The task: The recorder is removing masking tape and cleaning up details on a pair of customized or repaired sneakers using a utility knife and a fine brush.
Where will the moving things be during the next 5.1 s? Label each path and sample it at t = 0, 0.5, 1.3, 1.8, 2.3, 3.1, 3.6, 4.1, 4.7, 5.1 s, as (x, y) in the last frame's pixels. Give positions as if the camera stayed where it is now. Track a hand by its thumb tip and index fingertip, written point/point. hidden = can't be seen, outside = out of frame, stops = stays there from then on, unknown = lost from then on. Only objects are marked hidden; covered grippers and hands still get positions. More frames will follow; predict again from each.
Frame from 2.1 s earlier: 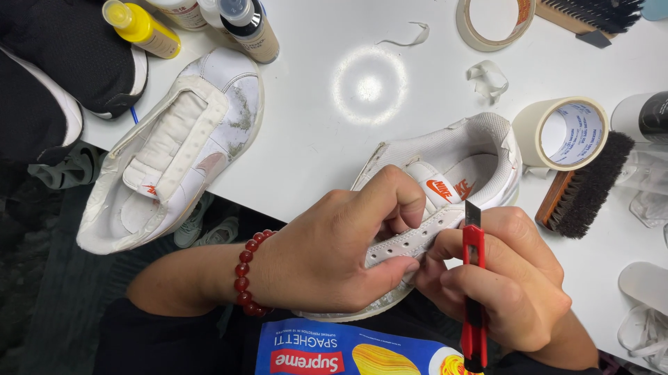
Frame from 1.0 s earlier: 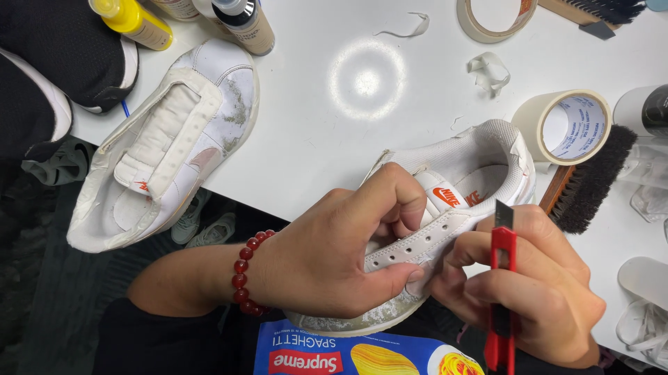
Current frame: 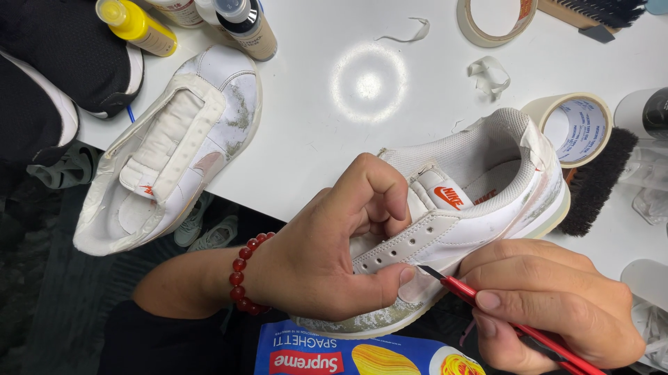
white Nike sneaker with pink swoosh: (444, 222) (444, 223) (447, 226) (445, 227) (447, 227) (430, 222) (434, 235) (429, 233) (424, 245) (420, 218)
red utility knife: (503, 318) (503, 319) (515, 322) (508, 324) (524, 326) (477, 299) (538, 307) (525, 306) (663, 284) outside
long strip of masking tape: (420, 267) (420, 269) (426, 274) (423, 276) (429, 275) (437, 267) (442, 262) (438, 272) (523, 258) (530, 186)
left hand: (405, 281)/(396, 217) (403, 282)/(393, 221) (406, 290)/(394, 225) (405, 292)/(394, 228) (404, 294)/(392, 229) (414, 280)/(409, 223) (408, 278)/(400, 213) (399, 271)/(399, 203) (373, 265)/(376, 204) (373, 245)/(359, 190)
right hand: (477, 306)/(490, 290) (476, 306)/(489, 289) (492, 310)/(510, 296) (477, 312)/(494, 297) (508, 327)/(532, 299) (417, 274)/(451, 273) (453, 282)/(503, 285) (458, 293)/(490, 295) (553, 250)/(609, 272) (595, 189)/(639, 194)

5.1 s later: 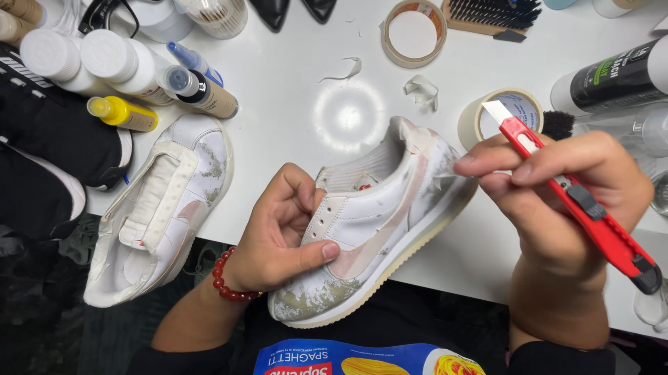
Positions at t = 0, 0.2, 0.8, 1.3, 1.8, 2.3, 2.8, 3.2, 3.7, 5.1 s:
white Nike sneaker with pink swoosh: (371, 224) (358, 211) (352, 214) (358, 206) (359, 202) (356, 201) (353, 202) (352, 205) (351, 209) (353, 215)
red utility knife: (574, 198) (549, 161) (441, 137) (412, 148) (408, 146) (408, 148) (407, 148) (408, 150) (405, 152) (394, 140)
long strip of masking tape: (447, 178) (433, 149) (368, 116) (364, 94) (362, 94) (360, 94) (356, 100) (306, 106) (317, 142) (330, 67)
left hand: (333, 254)/(314, 209) (332, 237)/(307, 206) (332, 236)/(306, 216) (349, 204)/(348, 190) (347, 179)/(346, 165) (328, 145)/(325, 137) (298, 110)/(293, 102) (279, 93)/(272, 90) (305, 192)/(300, 186) (339, 75)/(327, 65)
right hand: (500, 170)/(528, 167) (475, 143)/(495, 144) (404, 137)/(413, 117) (379, 154)/(398, 128) (377, 154)/(393, 128) (377, 154)/(392, 131) (377, 155)/(390, 131) (379, 155)/(391, 132) (375, 157)/(387, 133) (357, 153)/(379, 122)

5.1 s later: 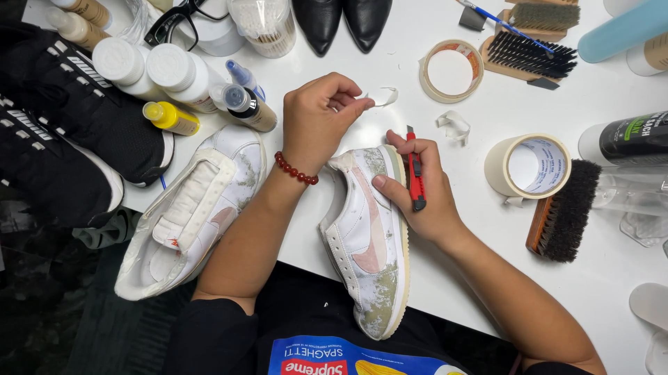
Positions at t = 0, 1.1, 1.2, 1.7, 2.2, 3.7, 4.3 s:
white Nike sneaker with pink swoosh: (368, 237) (383, 243) (384, 242) (390, 241) (391, 242) (419, 241) (415, 242)
red utility knife: (415, 170) (475, 191) (478, 190) (490, 194) (489, 194) (540, 259) (533, 259)
long strip of masking tape: (362, 98) (348, 108) (346, 109) (343, 113) (356, 126) (329, 129) (329, 129)
left hand: (369, 104)/(358, 93) (358, 115)/(370, 88) (366, 116)/(368, 101) (345, 119)/(336, 113) (358, 134)/(357, 126) (387, 255)/(366, 241) (388, 257)/(366, 254)
right hand: (378, 179)/(402, 151) (428, 221)/(462, 177) (431, 221)/(466, 176) (437, 219)/(478, 179) (437, 215)/(476, 178) (463, 259)/(541, 238) (460, 257)/(535, 234)

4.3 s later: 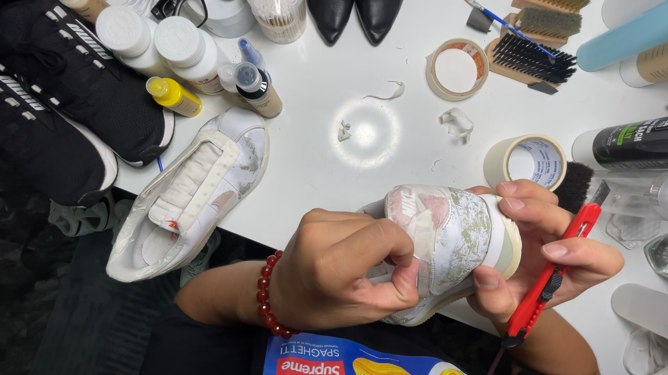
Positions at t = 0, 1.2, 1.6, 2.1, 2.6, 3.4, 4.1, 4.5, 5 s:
white Nike sneaker with pink swoosh: (438, 248) (444, 254) (450, 226) (470, 225) (474, 209) (475, 217) (468, 213) stops
red utility knife: (555, 268) (569, 283) (573, 294) (579, 282) (586, 332) (545, 326) (522, 324) stops
left hand: (413, 262)/(394, 258) (402, 271)/(386, 231) (431, 272)/(404, 225) (433, 263)/(401, 217) (445, 258)/(401, 199) (440, 250)/(402, 197) (435, 243)/(397, 188) (437, 245)/(398, 189) (434, 240)/(395, 184)
right hand: (479, 265)/(556, 243) (480, 274)/(572, 258) (481, 263)/(583, 267) (478, 262)/(580, 245) (534, 349)/(573, 312) (505, 295)/(551, 296) (468, 315)/(521, 307) (470, 315)/(524, 307) (464, 319)/(516, 303)

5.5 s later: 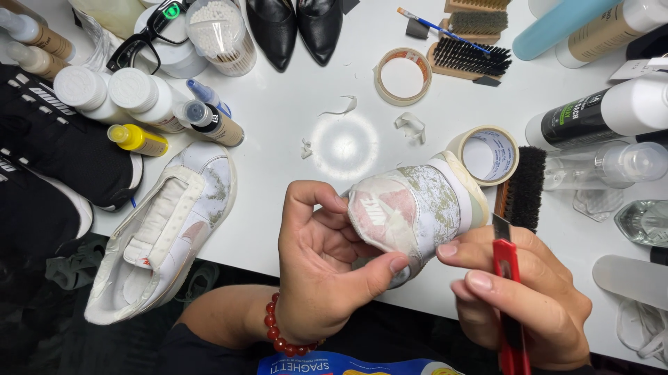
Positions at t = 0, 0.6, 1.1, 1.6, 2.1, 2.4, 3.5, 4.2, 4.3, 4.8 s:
white Nike sneaker with pink swoosh: (411, 215) (402, 215) (411, 218) (412, 223) (410, 219) (406, 214) (427, 216) (428, 216) (426, 216) (413, 197)
red utility knife: (508, 297) (515, 299) (544, 298) (529, 301) (533, 305) (532, 312) (532, 299) (536, 291) (562, 290) (481, 304)
small sliver of masking tape: hidden hidden hidden hidden hidden (448, 270) (442, 263) (439, 258) (438, 257) hidden
left hand: (396, 259)/(345, 202) (420, 280)/(353, 253) (431, 283)/(367, 266) (438, 286)/(375, 275) (436, 279)/(376, 270) (425, 280)/(361, 269) (416, 276)/(355, 237) (414, 272)/(362, 220) (413, 269)/(361, 217) (400, 246)/(342, 194)
right hand: (446, 267)/(481, 263) (431, 278)/(495, 276) (448, 284)/(529, 280) (446, 283)/(514, 282) (448, 265)/(519, 287) (444, 290)/(516, 297) (447, 280)/(507, 281) (446, 276)/(507, 265) (477, 303)/(537, 262) (444, 277)/(471, 266)

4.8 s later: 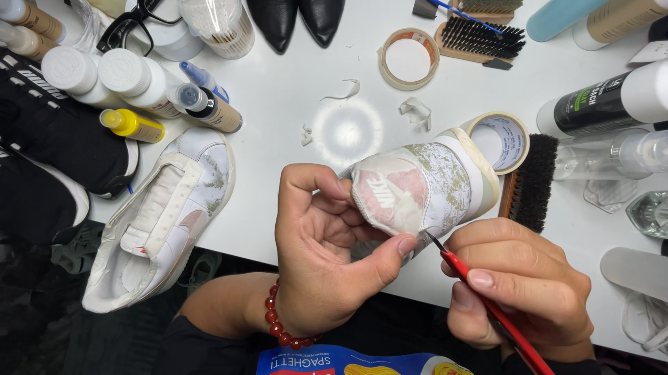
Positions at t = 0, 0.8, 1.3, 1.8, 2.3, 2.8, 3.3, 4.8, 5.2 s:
white Nike sneaker with pink swoosh: (420, 190) (417, 189) (417, 190) (418, 192) (416, 193) (416, 196) (415, 197) (432, 214) (433, 212)
red utility knife: (491, 304) (476, 297) (470, 299) (472, 301) (466, 298) (465, 301) (465, 306) (524, 295) (567, 293)
small sliver of masking tape: hidden hidden hidden hidden hidden hidden hidden (436, 263) (470, 252)
left hand: (405, 241)/(345, 186) (406, 246)/(345, 187) (404, 246)/(345, 190) (406, 250)/(346, 193) (403, 252)/(342, 191) (401, 249)/(342, 189) (399, 249)/(341, 189) (423, 266)/(369, 206) (409, 256)/(367, 183)
right hand: (451, 274)/(481, 264) (441, 274)/(475, 267) (436, 278)/(468, 273) (435, 277)/(472, 273) (431, 291)/(466, 277) (427, 295)/(465, 281) (426, 301)/(462, 287) (446, 269)/(496, 283) (488, 266)/(546, 267)

